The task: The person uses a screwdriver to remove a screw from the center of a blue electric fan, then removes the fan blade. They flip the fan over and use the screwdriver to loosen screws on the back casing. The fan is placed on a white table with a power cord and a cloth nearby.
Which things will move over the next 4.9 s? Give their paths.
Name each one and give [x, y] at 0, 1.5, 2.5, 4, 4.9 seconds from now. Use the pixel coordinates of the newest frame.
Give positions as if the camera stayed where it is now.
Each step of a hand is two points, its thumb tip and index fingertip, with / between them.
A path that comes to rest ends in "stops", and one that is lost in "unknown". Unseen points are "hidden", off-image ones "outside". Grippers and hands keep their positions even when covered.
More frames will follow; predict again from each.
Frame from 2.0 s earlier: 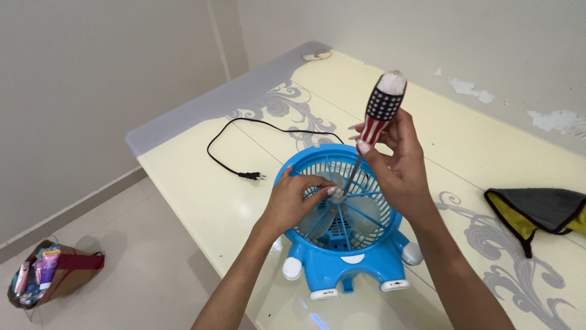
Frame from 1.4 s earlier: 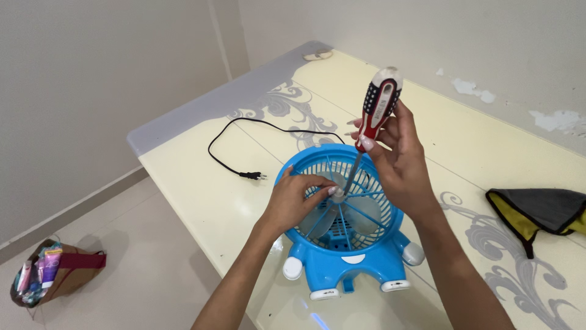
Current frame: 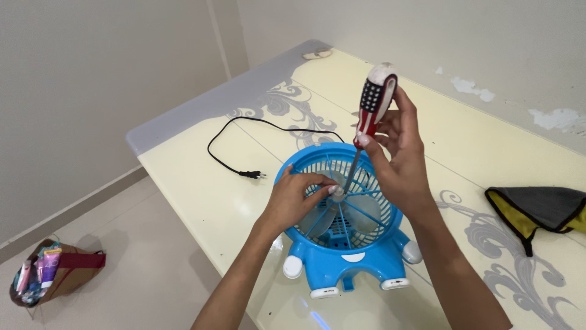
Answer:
flag-patterned screwdriver: [367, 127] [370, 135] [364, 132] [379, 132] [397, 126]
left hand: [332, 190]/[333, 188] [357, 183]/[351, 176] [351, 183]/[358, 173] [350, 180]/[348, 173] [337, 185]/[340, 179]
right hand: [363, 136]/[393, 86] [352, 155]/[359, 122] [365, 148]/[364, 124] [365, 144]/[369, 120] [384, 134]/[388, 113]

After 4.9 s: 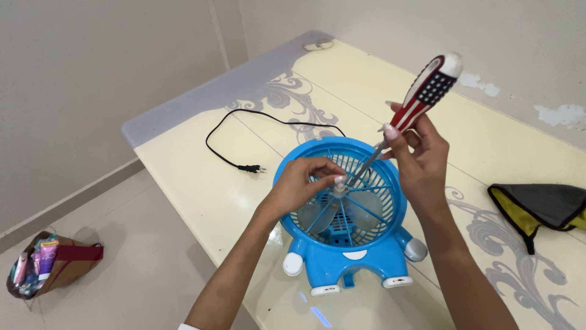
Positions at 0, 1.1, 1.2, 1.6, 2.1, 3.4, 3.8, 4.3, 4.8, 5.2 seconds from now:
flag-patterned screwdriver: [402, 121] [360, 136] [357, 138] [366, 129] [379, 136] [385, 128] [387, 129] [397, 128] [363, 132] [362, 132]
left hand: [339, 181]/[342, 175] [345, 183]/[352, 166] [349, 184]/[357, 176] [359, 182]/[350, 177] [355, 181]/[353, 174] [334, 187]/[342, 177] [334, 188]/[340, 179] [329, 178]/[336, 170] [317, 183]/[325, 176] [318, 185]/[324, 178]
right hand: [388, 129]/[393, 107] [357, 153]/[356, 130] [355, 154]/[352, 132] [357, 150]/[367, 124] [358, 154]/[364, 124] [365, 151]/[368, 127] [366, 150]/[370, 127] [371, 146]/[379, 123] [344, 157]/[349, 136] [343, 155]/[347, 133]

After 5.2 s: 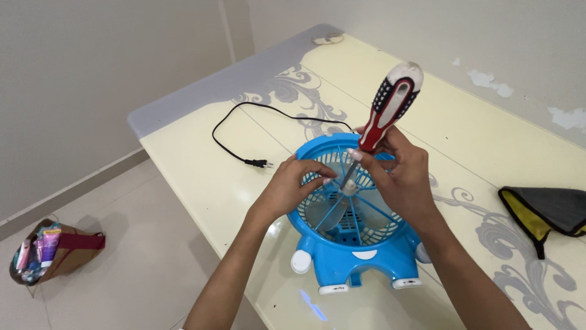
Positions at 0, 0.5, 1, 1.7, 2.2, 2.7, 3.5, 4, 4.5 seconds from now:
flag-patterned screwdriver: [375, 131] [360, 132] [355, 132] [355, 136] [355, 122] [359, 128] [347, 128] [351, 127] [354, 125]
left hand: [326, 183]/[332, 176] [329, 184]/[335, 176] [338, 182]/[346, 169] [341, 178]/[345, 165] [345, 177]/[346, 169] [344, 180]/[342, 169] [342, 174]/[343, 164] [343, 177]/[353, 166] [342, 173]/[342, 165]
right hand: [354, 154]/[359, 131] [348, 156]/[347, 128] [344, 158]/[347, 140] [339, 151]/[353, 144] [350, 138]/[349, 109] [344, 149]/[347, 111] [332, 148]/[352, 124] [350, 146]/[349, 111] [340, 146]/[357, 115]

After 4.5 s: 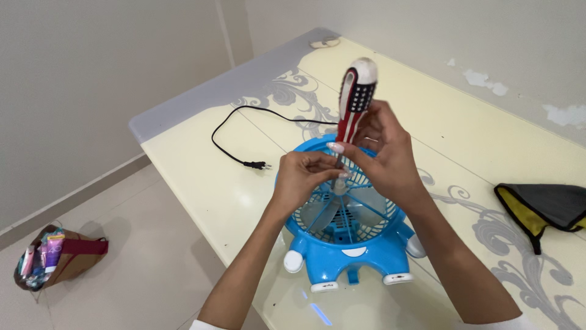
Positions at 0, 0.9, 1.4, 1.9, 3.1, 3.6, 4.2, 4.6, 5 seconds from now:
flag-patterned screwdriver: [349, 125] [347, 125] [351, 123] [352, 125] [349, 125] [356, 123] [349, 120] [364, 126] [376, 124]
right hand: [336, 146]/[352, 116] [337, 142]/[347, 111] [342, 140]/[343, 111] [338, 143]/[354, 108] [338, 147]/[340, 113] [349, 140]/[350, 110] [346, 142]/[352, 113] [344, 142]/[353, 112] [354, 137]/[364, 108]

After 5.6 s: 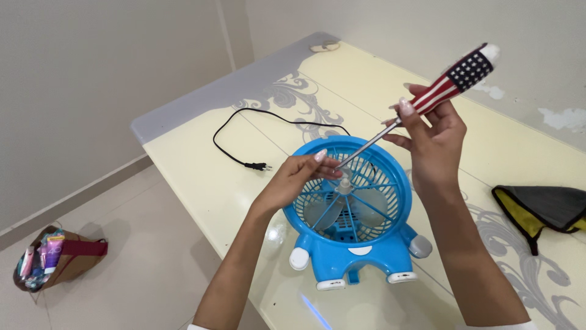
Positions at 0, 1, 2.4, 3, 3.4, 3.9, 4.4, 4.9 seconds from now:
flag-patterned screwdriver: [422, 105] [466, 123] [460, 166] [460, 179] [452, 180] [436, 185] [423, 197] [426, 194]
blue electric fan: [351, 207] [351, 207] [351, 207] [351, 207] [351, 207] [351, 207] [320, 183] [329, 187]
tiny metal screw: hidden [375, 174] hidden hidden hidden [410, 230] stops
left hand: [321, 156]/[337, 164] [364, 180]/[371, 166] [387, 219]/[384, 216] [408, 224]/[410, 221] [403, 224]/[410, 217] [392, 198]/[404, 185] [358, 205]/[357, 184] [372, 214]/[372, 194]
right hand: [403, 105]/[408, 90] [469, 115]/[457, 109] [450, 161]/[445, 159] [448, 178]/[446, 171] [439, 177]/[439, 177] [426, 182]/[428, 184] [408, 197]/[429, 193] [418, 182]/[439, 173]

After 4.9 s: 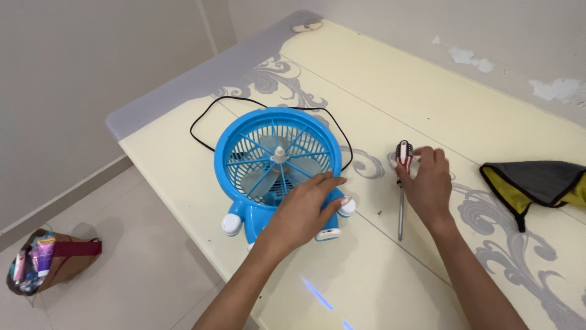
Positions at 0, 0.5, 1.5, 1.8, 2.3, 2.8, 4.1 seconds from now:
small white plastic hub cap: [279, 154] [279, 152] [277, 148] [277, 146] [278, 141] [293, 147] [338, 157]
left hand: [342, 200]/[342, 179] [300, 175]/[303, 154] [282, 150]/[278, 144] [281, 145]/[283, 134] [279, 140]/[286, 136] [297, 143]/[303, 137] [339, 151]/[341, 145]
right hand: [395, 164]/[416, 154] [315, 155]/[310, 145] [302, 155]/[295, 148] [304, 152]/[298, 141] [302, 161]/[298, 139] [315, 162]/[314, 150] [349, 170]/[350, 160]

